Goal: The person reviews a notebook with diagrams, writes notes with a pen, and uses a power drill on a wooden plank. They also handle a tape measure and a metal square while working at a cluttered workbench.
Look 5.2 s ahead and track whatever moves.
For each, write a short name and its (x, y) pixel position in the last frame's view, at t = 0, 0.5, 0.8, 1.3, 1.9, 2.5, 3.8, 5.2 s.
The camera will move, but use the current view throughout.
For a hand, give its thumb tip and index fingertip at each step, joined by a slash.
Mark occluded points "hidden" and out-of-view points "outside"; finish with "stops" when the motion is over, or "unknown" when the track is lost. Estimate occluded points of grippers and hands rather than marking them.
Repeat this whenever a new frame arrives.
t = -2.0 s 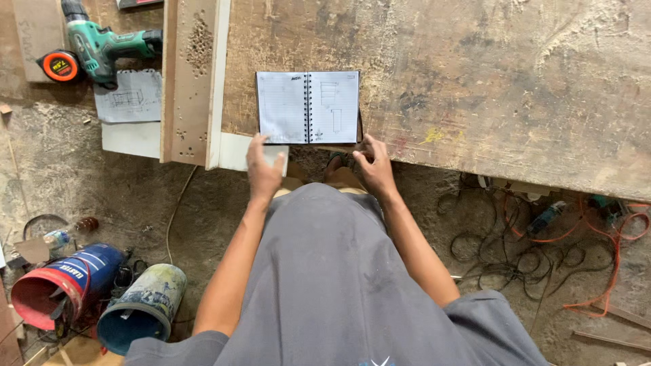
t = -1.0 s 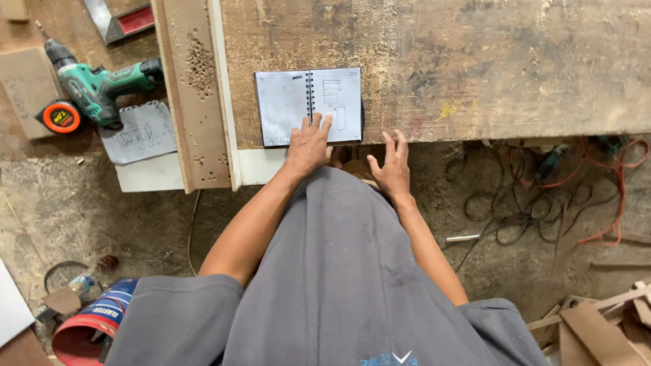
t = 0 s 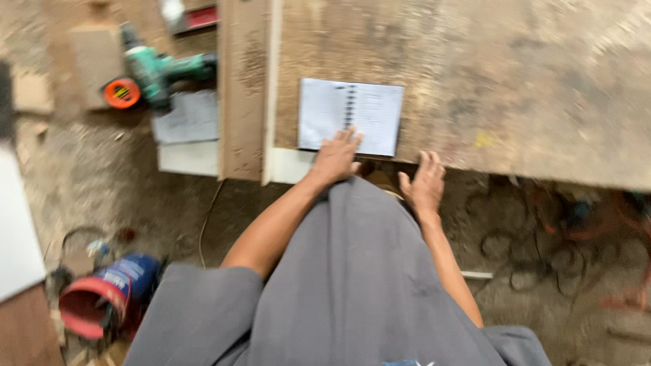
left hand: (358, 164)/(359, 135) (352, 168)/(354, 141) (356, 166)/(358, 135) (352, 165)/(358, 140) (353, 165)/(357, 139) (353, 166)/(357, 139) (353, 169)/(357, 144) (358, 175)/(375, 147)

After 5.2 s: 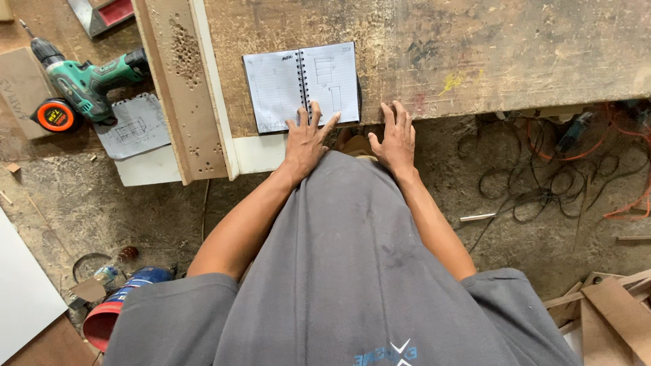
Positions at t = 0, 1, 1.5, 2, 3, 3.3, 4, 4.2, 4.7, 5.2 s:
open spiral notebook: (302, 87) (302, 87) (304, 88) (307, 86) (305, 75) (299, 67) (306, 53) (301, 47) (288, 44) (288, 44)
left hand: (326, 148)/(336, 115) (324, 153)/(317, 136) (320, 118)/(299, 107) (311, 116)/(284, 125) (326, 114)/(280, 117) (323, 108)/(279, 110) (305, 117)/(292, 99) (297, 121)/(289, 104) (294, 145)/(293, 110) (282, 151)/(283, 139)
right hand: (372, 138)/(383, 106) (334, 131)/(329, 103) (350, 104)/(358, 91) (335, 112)/(337, 114) (337, 114)/(339, 115) (337, 111)/(340, 110) (343, 79)/(347, 74) (336, 75)/(348, 64) (334, 101)/(351, 74) (327, 113)/(331, 83)

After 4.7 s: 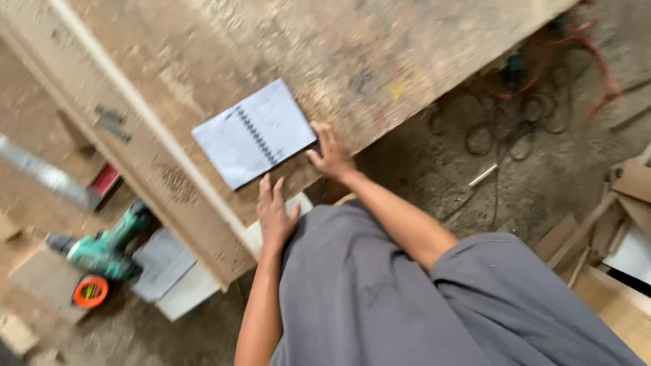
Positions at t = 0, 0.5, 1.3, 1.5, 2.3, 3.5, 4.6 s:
left hand: (298, 208)/(283, 181) (291, 219)/(286, 209) (334, 312)/(336, 309) (305, 317)/(307, 315) outside/(159, 350) (297, 363)/(295, 353) (376, 356)/(383, 357)
right hand: (310, 154)/(313, 127) (311, 167)/(302, 143) (258, 183)/(252, 175) (199, 249)/(198, 250) outside (321, 320)/(317, 316) (342, 354)/(334, 344)

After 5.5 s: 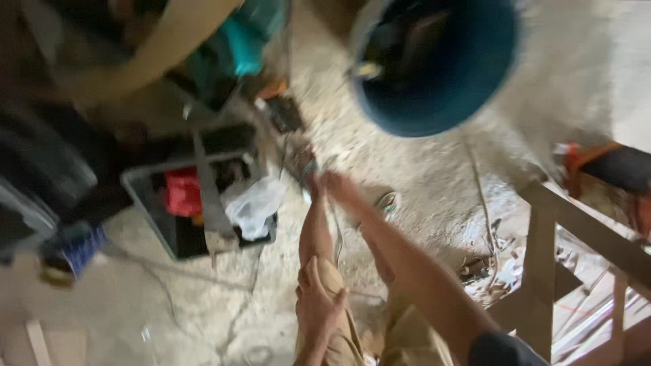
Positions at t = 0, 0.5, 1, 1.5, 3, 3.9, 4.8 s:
left hand: (345, 291)/(314, 258) outside outside outside outside outside outside
right hand: (325, 180)/(326, 187) outside outside outside outside outside outside

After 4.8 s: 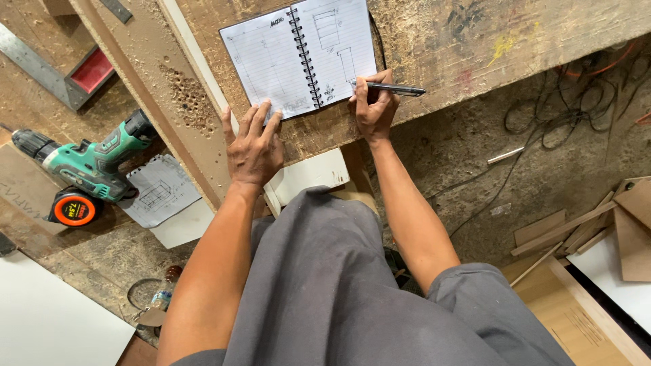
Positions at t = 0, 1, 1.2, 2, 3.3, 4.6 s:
black pen: (389, 87) (391, 87) (389, 87) (389, 88) (395, 87) (397, 61)
right hand: (360, 78)/(364, 83) (360, 76)/(365, 82) (357, 76)/(363, 83) (359, 80)/(363, 85) (379, 99)/(390, 75) (127, 182)/(50, 159)

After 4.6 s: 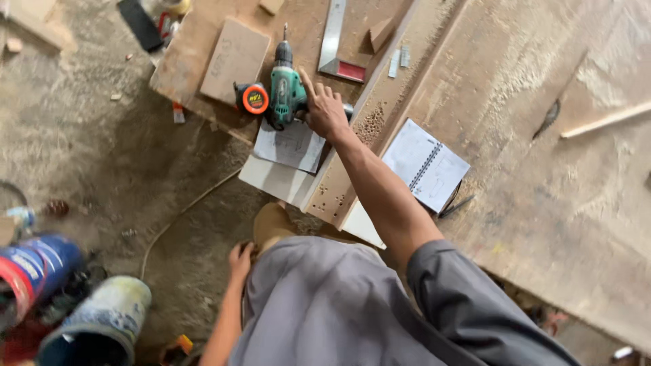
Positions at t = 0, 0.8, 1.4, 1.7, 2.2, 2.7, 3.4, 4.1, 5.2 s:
teal cordless drill: (289, 94) (389, 250) (421, 210) (417, 160) (410, 148) (409, 141) (411, 132) stops
orange and black tape measure: (254, 99) (261, 105) (287, 71) stops
left hand: (257, 239)/(245, 242) (289, 130)/(270, 97) (319, 98)/(314, 75) (365, 153)/(362, 118) (360, 155)/(358, 119) (361, 157)/(360, 119) (365, 135)/(367, 111) (371, 132)/(376, 119) (372, 124)/(375, 118)
right hand: (301, 116)/(307, 69) (376, 251)/(382, 253) (409, 201)/(408, 214) (405, 163)/(402, 178) (394, 151)/(395, 165) (395, 146)/(406, 155) (402, 139)/(415, 144) (403, 141)/(418, 145) (412, 137)/(423, 145)

